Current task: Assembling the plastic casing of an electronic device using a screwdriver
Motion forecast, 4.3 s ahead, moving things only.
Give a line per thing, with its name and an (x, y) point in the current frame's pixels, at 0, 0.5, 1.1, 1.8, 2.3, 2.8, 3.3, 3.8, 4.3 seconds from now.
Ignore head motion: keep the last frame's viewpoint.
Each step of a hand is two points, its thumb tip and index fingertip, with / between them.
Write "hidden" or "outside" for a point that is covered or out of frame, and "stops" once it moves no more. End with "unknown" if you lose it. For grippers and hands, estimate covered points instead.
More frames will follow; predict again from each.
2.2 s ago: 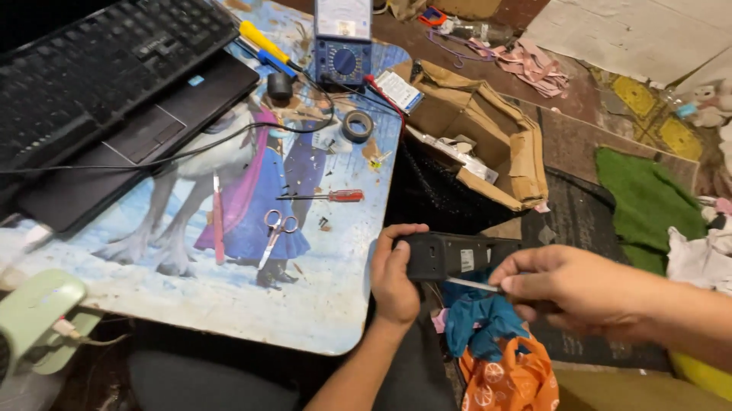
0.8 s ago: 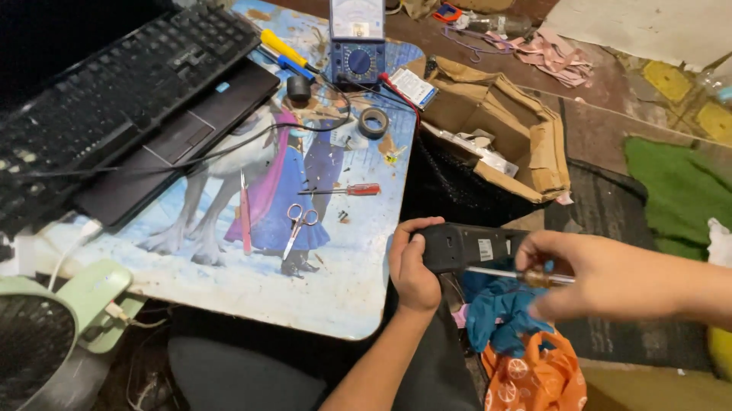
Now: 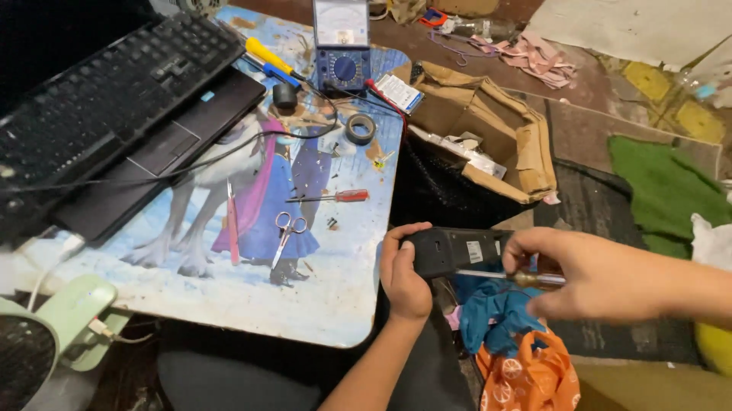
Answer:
large amber-handled screwdriver: (522, 277) (506, 273) (515, 261) (515, 263) (515, 259) (512, 272) (514, 279) (519, 265) (513, 263)
left hand: (408, 245)/(420, 230) (411, 262)/(417, 231) (417, 255)/(424, 227) (417, 246)/(424, 229) (409, 238)/(425, 225) stops
right hand: (530, 313)/(515, 280) (514, 292)/(501, 285) (545, 285)/(517, 264) (551, 289)/(517, 269) (552, 283)/(519, 262) (508, 275)/(510, 273) (512, 279)/(508, 289) (554, 282)/(518, 267) (539, 276)/(516, 265)

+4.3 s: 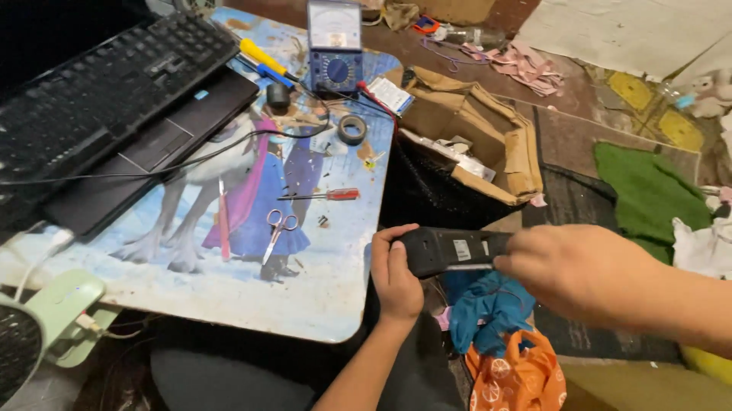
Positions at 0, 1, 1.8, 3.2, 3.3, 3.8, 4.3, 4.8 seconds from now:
large amber-handled screwdriver: (499, 266) (503, 271) (502, 264) (512, 268) (505, 259) (498, 268) (503, 256) (502, 251)
right hand: (524, 280)/(502, 268) (539, 302)/(507, 276) (539, 297)/(505, 273) (533, 281)/(520, 271) (538, 281)/(509, 262) (494, 259)/(494, 269) (525, 270)/(501, 256) (519, 261)/(511, 251)

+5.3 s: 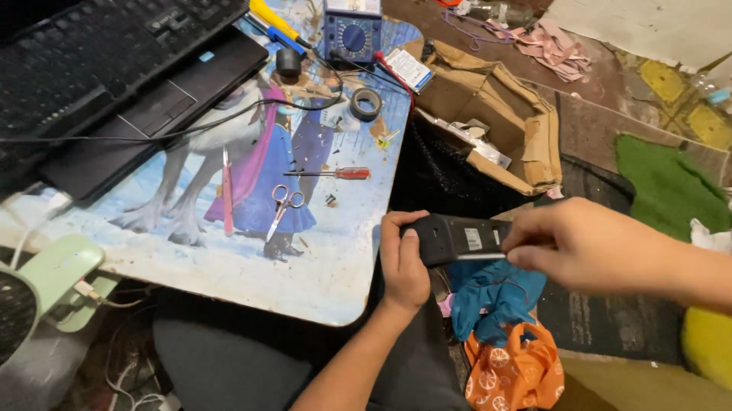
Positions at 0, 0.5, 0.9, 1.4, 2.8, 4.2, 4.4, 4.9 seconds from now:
black plastic device casing: (464, 239) (470, 242) (477, 241) (486, 236) (458, 235) (459, 227) stops
large amber-handled screwdriver: (509, 256) (525, 258) (565, 246) (502, 214) (336, 214) stops
blue analog multimeter: (352, 25) (352, 25) (352, 25) (352, 25) (352, 25) (347, 8) stops
left hand: (408, 232)/(421, 218) (414, 232)/(424, 219) (411, 228)/(421, 217) (412, 227)/(413, 213) (413, 229)/(426, 229) (416, 244)/(423, 239) stops
right hand: (514, 259)/(513, 262) (540, 282)/(517, 256) (594, 260)/(559, 237) (478, 273)/(487, 221) outside (330, 21)/outside (327, 6)/outside (372, 79)/(357, 73)

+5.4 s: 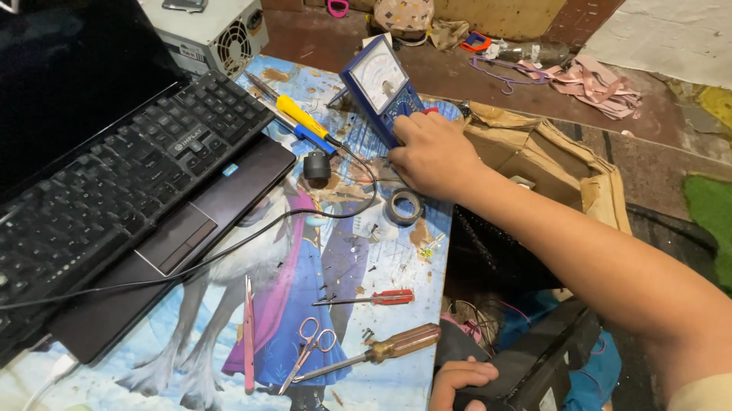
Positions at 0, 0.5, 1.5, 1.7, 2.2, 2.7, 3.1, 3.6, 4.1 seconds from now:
black plastic device casing: (538, 365) (536, 371) outside outside outside (541, 398) (560, 398) (529, 363) (530, 360)
left hand: (479, 385)/(487, 376) (481, 386)/(489, 368) (483, 400)/(492, 382) (486, 399)/(496, 378) (477, 404)/(488, 384) (465, 381)/(480, 370) outside/(494, 373) outside/(509, 408) (526, 410)/(512, 398)
right hand: (394, 160)/(405, 162) (396, 155)/(409, 158) (614, 365)/(640, 328) (644, 385)/(665, 341) (447, 305)/(445, 303) outside/(544, 352) (585, 388)/(516, 339) (514, 322)/(473, 313) (480, 299)/(514, 314)

